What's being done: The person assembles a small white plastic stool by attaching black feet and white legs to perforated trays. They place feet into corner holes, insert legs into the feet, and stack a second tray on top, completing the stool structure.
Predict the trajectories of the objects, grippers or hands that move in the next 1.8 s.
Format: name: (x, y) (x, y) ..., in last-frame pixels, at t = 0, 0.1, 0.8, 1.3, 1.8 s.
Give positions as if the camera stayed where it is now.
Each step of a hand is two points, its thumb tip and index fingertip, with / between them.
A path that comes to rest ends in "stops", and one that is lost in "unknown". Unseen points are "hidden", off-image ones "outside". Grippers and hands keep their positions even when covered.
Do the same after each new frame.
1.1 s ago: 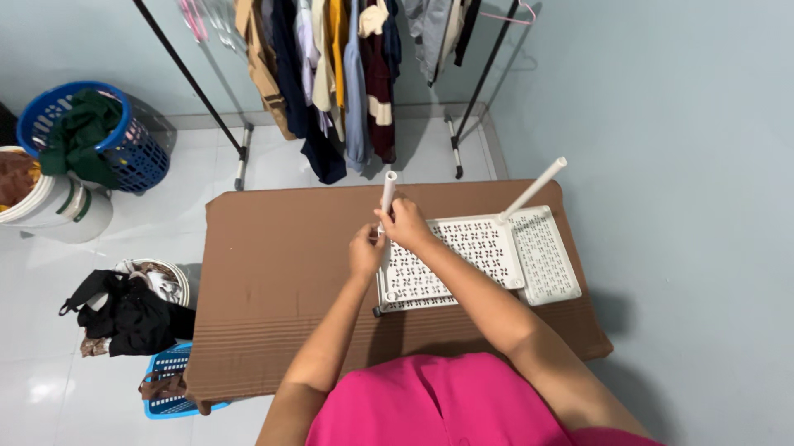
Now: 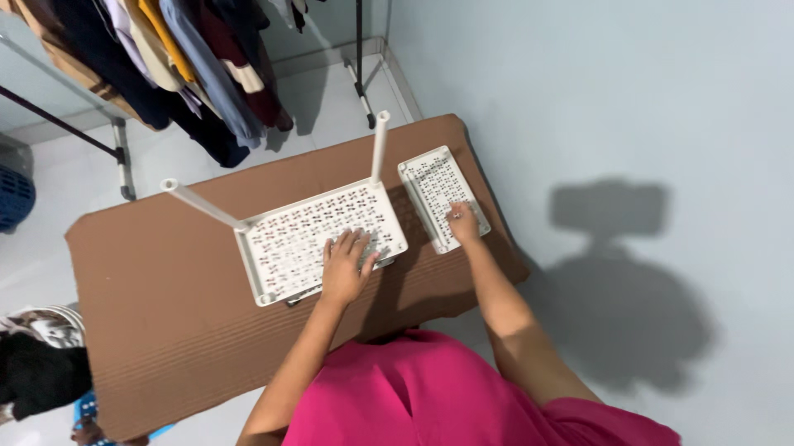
white plastic tube leg: (423, 207) (423, 207) (436, 205) (474, 176) (448, 176)
left hand: (374, 256)/(366, 236) (390, 255)/(382, 238) (393, 242)/(388, 236) (389, 243)/(384, 238) (379, 271)/(372, 263)
right hand: (446, 211)/(452, 203) (445, 220)/(451, 212) (438, 228)/(447, 229) (448, 204)/(454, 190) (415, 210)/(418, 197)

